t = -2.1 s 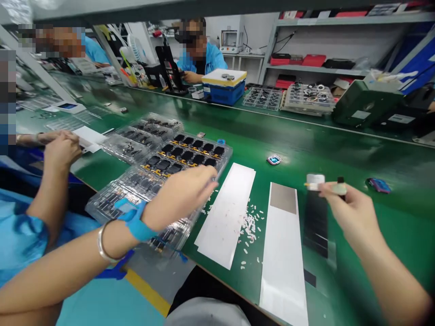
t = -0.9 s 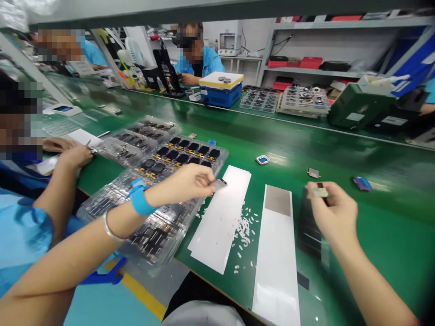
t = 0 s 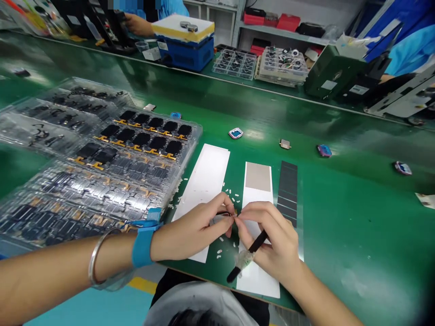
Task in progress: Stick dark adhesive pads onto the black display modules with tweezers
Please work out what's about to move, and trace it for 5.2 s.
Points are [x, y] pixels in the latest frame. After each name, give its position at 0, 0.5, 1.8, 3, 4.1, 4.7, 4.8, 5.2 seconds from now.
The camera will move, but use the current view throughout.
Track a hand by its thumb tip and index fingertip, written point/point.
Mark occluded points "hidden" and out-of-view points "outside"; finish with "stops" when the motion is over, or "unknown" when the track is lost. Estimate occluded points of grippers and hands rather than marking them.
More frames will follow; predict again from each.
black tweezers with taped handle: [253, 248] [246, 240] [250, 235] [253, 213] [261, 216] [264, 215] [265, 215] [259, 209]
black display module: [225, 215] [225, 208] [226, 209] [219, 195] [228, 207] stops
left hand: [231, 218]/[234, 222] [234, 211]/[233, 217] [235, 211]/[235, 216] [228, 196]/[228, 201] [231, 207]/[232, 208] [234, 210]/[231, 209] stops
right hand: [239, 220]/[238, 219] [240, 216]/[235, 211] [242, 212]/[238, 212] [244, 211]/[241, 214] [234, 209]/[237, 216] [235, 209]/[237, 217] [236, 209]/[238, 217] [243, 204]/[244, 212]

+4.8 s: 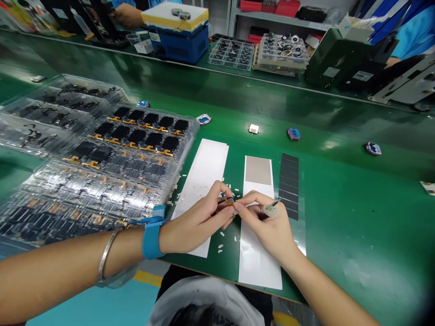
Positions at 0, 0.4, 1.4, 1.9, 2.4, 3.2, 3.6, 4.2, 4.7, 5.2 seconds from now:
black tweezers with taped handle: [265, 209] [260, 203] [307, 177] [309, 178] [351, 185] [337, 256] [333, 254] [331, 254] [330, 255] [338, 260]
black display module: [226, 202] [227, 202] [266, 199] [267, 198] [268, 198] [265, 223] [263, 219] stops
gray-beige adhesive patch: hidden hidden [270, 182] [270, 182] [289, 180] [268, 223] [266, 219] [265, 221] [263, 222] hidden
left hand: [234, 206]/[231, 204] [234, 208]/[232, 204] [268, 207]/[269, 206] [269, 206]/[270, 206] [270, 206]/[274, 206] [266, 212]/[270, 221] [266, 215]/[269, 217] [267, 210]/[267, 220] [266, 212]/[260, 219] [266, 211]/[262, 218]
right hand: [235, 204]/[238, 211] [243, 198]/[244, 206] [285, 177]/[288, 178] [286, 176]/[289, 178] [323, 178]/[327, 181] [304, 235]/[314, 241] [302, 234]/[312, 238] [298, 233]/[309, 238] [295, 235]/[307, 239] [301, 239]/[293, 234]

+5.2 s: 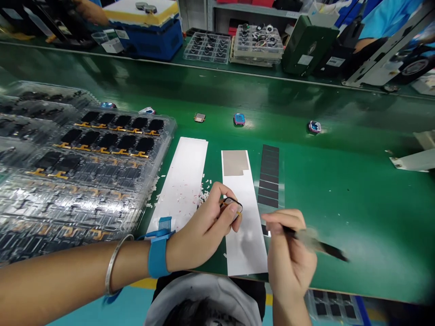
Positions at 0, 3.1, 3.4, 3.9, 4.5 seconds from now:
black tweezers with taped handle: [302, 238] [297, 170] [285, 169] [111, 79] [87, 98]
black display module: [232, 207] [232, 204] [241, 266] [89, 194] [97, 195]
left hand: [237, 200]/[235, 208] [241, 209]/[238, 211] [247, 280]/[250, 273] [85, 201]/[103, 193] [91, 204]/[109, 195]
right hand: [272, 223]/[263, 220] [288, 173]/[279, 168] [271, 169]/[267, 165] [104, 86]/[113, 83] [78, 102]/[87, 102]

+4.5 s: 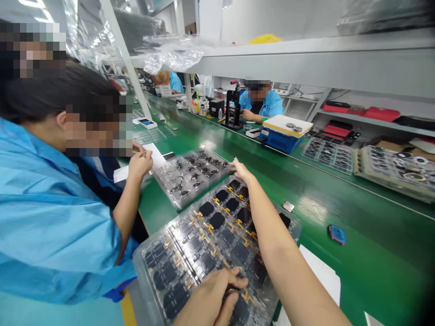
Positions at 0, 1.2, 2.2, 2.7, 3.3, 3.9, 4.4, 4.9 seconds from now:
black tweezers with taped handle: [232, 165] [244, 162] [318, 306] hidden hidden outside hidden hidden
black display module: [235, 281] [234, 287] outside outside outside outside hidden hidden
left hand: [230, 291]/[242, 289] [235, 294]/[245, 287] outside outside outside outside unknown
right hand: [227, 166]/[229, 165] [238, 167]/[240, 165] unknown

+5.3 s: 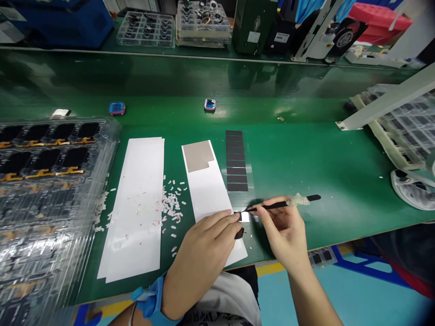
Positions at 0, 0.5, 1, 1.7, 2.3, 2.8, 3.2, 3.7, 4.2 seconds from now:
black tweezers with taped handle: [283, 204] [286, 229] [248, 229] [244, 226] [245, 228] [246, 227] [246, 230] [254, 229] [263, 212]
black display module: [239, 233] [196, 227] [178, 221] [175, 218] [176, 217] [176, 219] [179, 222] [171, 219] outside
dark adhesive pad: [238, 216] [208, 226] [186, 219] [187, 216] [188, 215] [188, 215] hidden hidden hidden
left hand: [234, 232]/[244, 228] [208, 221]/[217, 202] [194, 218]/[197, 185] [190, 217]/[196, 184] [190, 216]/[194, 183] [191, 218]/[196, 184] [192, 217]/[199, 186] [185, 219]/[193, 203] outside
right hand: [260, 208]/[266, 204] [251, 222]/[266, 224] [216, 221]/[226, 225] [214, 218]/[223, 220] [215, 220]/[221, 220] [215, 220]/[222, 221] [215, 224]/[221, 224] [222, 219]/[238, 219] [232, 214]/[233, 213]

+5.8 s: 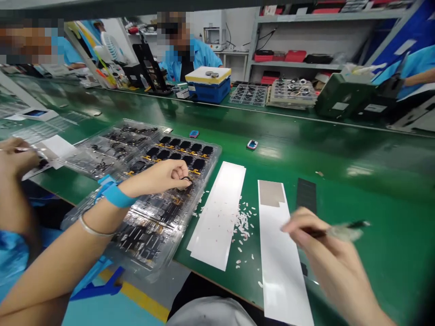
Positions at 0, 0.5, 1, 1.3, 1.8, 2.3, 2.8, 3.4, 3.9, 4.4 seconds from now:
black tweezers with taped handle: [330, 233] [281, 151] [290, 178] [296, 200] [265, 253] [256, 252] [280, 218] [276, 219] [281, 212] [314, 197]
black display module: [184, 180] [258, 156] [274, 159] [288, 162] stops
black display module: hidden hidden [148, 163] [227, 214] [238, 219] [236, 220] [237, 219] [238, 218] [239, 218] [242, 222]
left hand: [196, 184]/[188, 180] [186, 170]/[186, 168] [153, 169]/[156, 159] [228, 214]/[229, 214] [247, 224]/[247, 231] [245, 226]/[247, 232] [246, 221]/[244, 225] [246, 221]/[243, 223] [245, 221]/[243, 223] [246, 224]/[245, 229]
right hand: [292, 228]/[282, 231] [259, 160]/[265, 159] unknown

